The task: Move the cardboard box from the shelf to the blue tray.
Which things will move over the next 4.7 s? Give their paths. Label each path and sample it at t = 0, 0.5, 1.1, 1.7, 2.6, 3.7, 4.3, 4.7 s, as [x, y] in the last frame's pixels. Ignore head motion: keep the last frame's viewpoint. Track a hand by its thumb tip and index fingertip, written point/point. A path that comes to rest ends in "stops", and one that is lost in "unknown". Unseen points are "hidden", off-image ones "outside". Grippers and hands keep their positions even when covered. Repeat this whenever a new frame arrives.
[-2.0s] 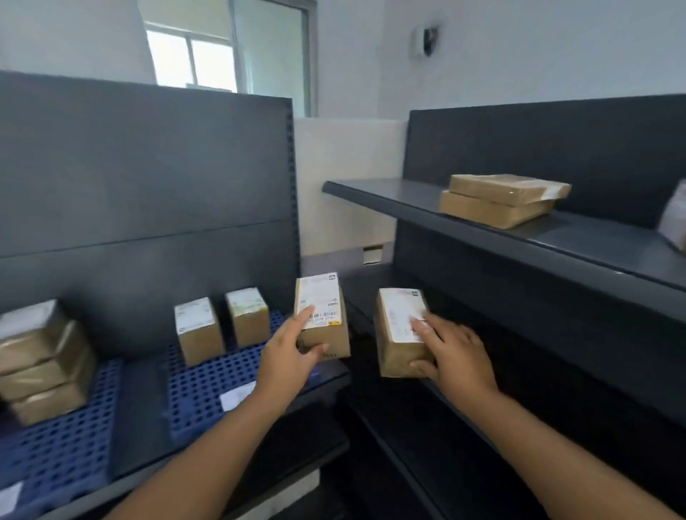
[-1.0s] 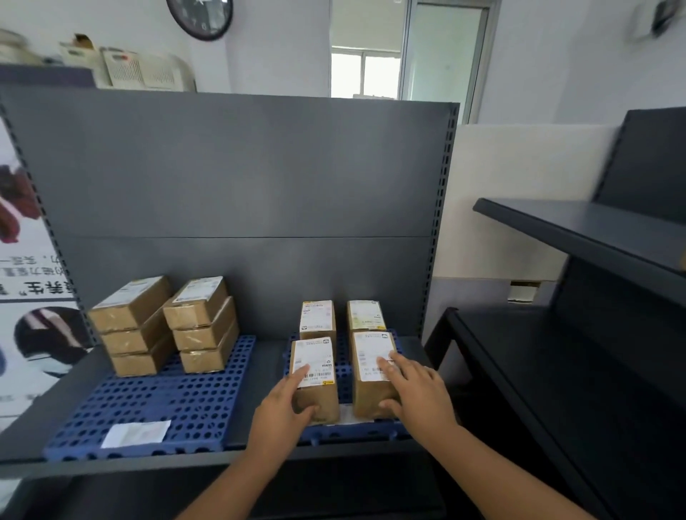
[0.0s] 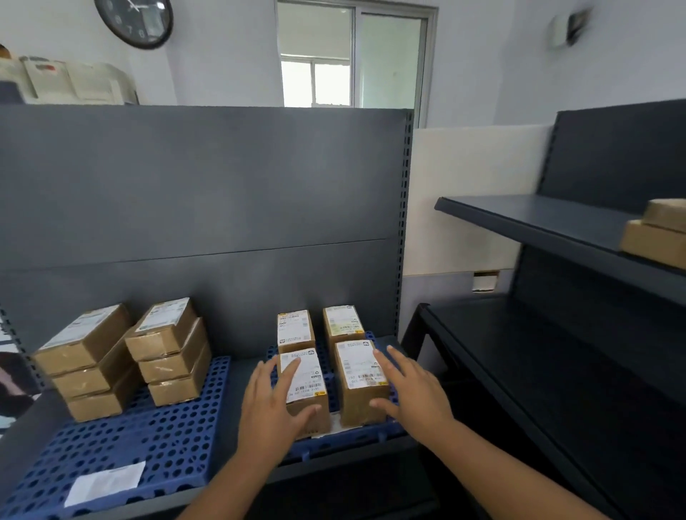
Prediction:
small labelled cardboard box: hidden hidden hidden hidden hidden [330, 331] [284, 299] [294, 305]
small labelled cardboard box: hidden hidden hidden hidden hidden [414, 350] [348, 292] [343, 297]
left hand: [319, 406]/[295, 358] [437, 412]/[428, 352] outside unknown
right hand: [370, 397]/[379, 345] [479, 424]/[504, 372] unknown

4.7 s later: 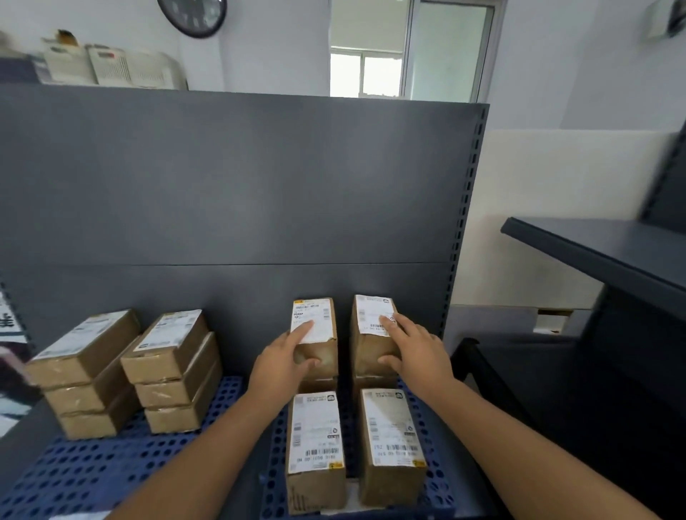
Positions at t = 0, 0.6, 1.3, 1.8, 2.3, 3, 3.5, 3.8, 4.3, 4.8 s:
left hand: [317, 360]/[309, 320] [314, 364]/[298, 319] [310, 367]/[291, 319] [357, 393]/[344, 333] outside/[661, 517] unknown
right hand: [379, 353]/[383, 312] [383, 356]/[386, 312] [389, 357]/[394, 310] [457, 413]/[477, 351] outside unknown

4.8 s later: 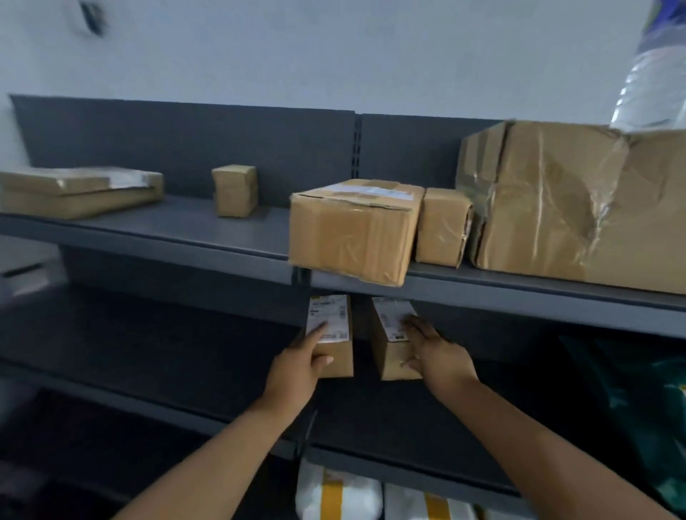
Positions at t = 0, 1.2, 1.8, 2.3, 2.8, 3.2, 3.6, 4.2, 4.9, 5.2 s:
small labelled cardboard box: [330, 335] outside outside outside outside outside outside outside stops
small labelled cardboard box: [396, 337] outside outside outside outside outside outside outside stops
left hand: [328, 357]/[326, 321] outside outside outside outside outside outside outside outside outside
right hand: [408, 362]/[403, 317] outside outside outside outside outside outside outside outside outside

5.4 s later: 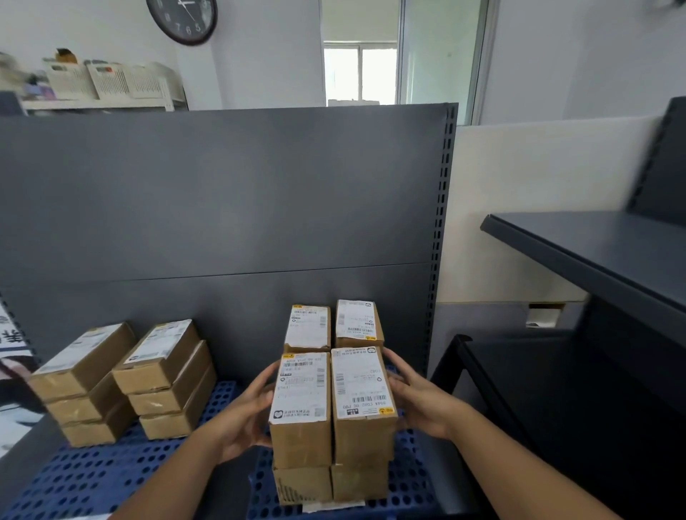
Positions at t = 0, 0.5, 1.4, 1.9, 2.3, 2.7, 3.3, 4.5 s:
small labelled cardboard box: [358, 324] [357, 323] [359, 322] [364, 322] [350, 323] [343, 324] stops
left hand: [283, 391]/[282, 362] [287, 392]/[287, 363] [283, 397]/[287, 366] [265, 417]/[268, 380] [274, 412]/[276, 376] [266, 400]/[272, 370] [274, 411]/[279, 379] [243, 422]/[249, 391]
right hand: [378, 383]/[380, 351] [375, 378]/[377, 348] [379, 375]/[380, 350] [389, 373]/[388, 351] [375, 373]/[373, 351] [379, 368]/[372, 351] [375, 384]/[374, 359] [394, 385]/[389, 364]

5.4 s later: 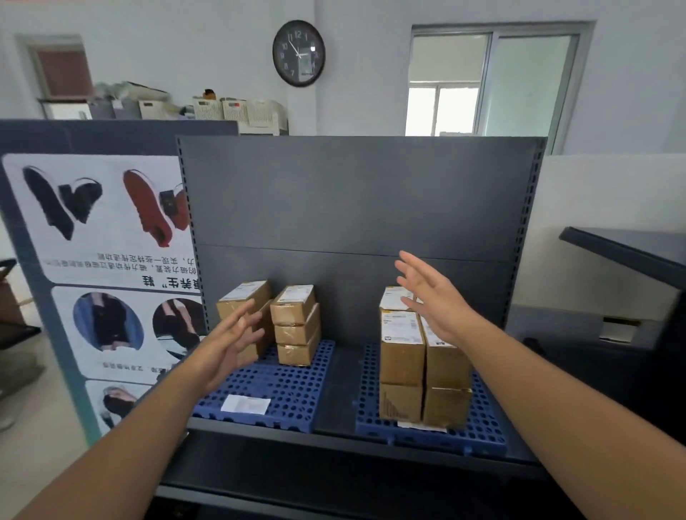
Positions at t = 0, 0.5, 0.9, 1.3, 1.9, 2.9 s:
left hand: [246, 319]/[254, 301] [163, 323]/[171, 305] [190, 347]/[171, 316] [205, 345]/[197, 317] [224, 345]/[228, 305] [232, 343]/[238, 303]
right hand: [405, 270]/[400, 252] [306, 298]/[315, 281] [315, 342]/[331, 311] [321, 345]/[330, 317] [305, 340]/[302, 306] [302, 345]/[304, 309]

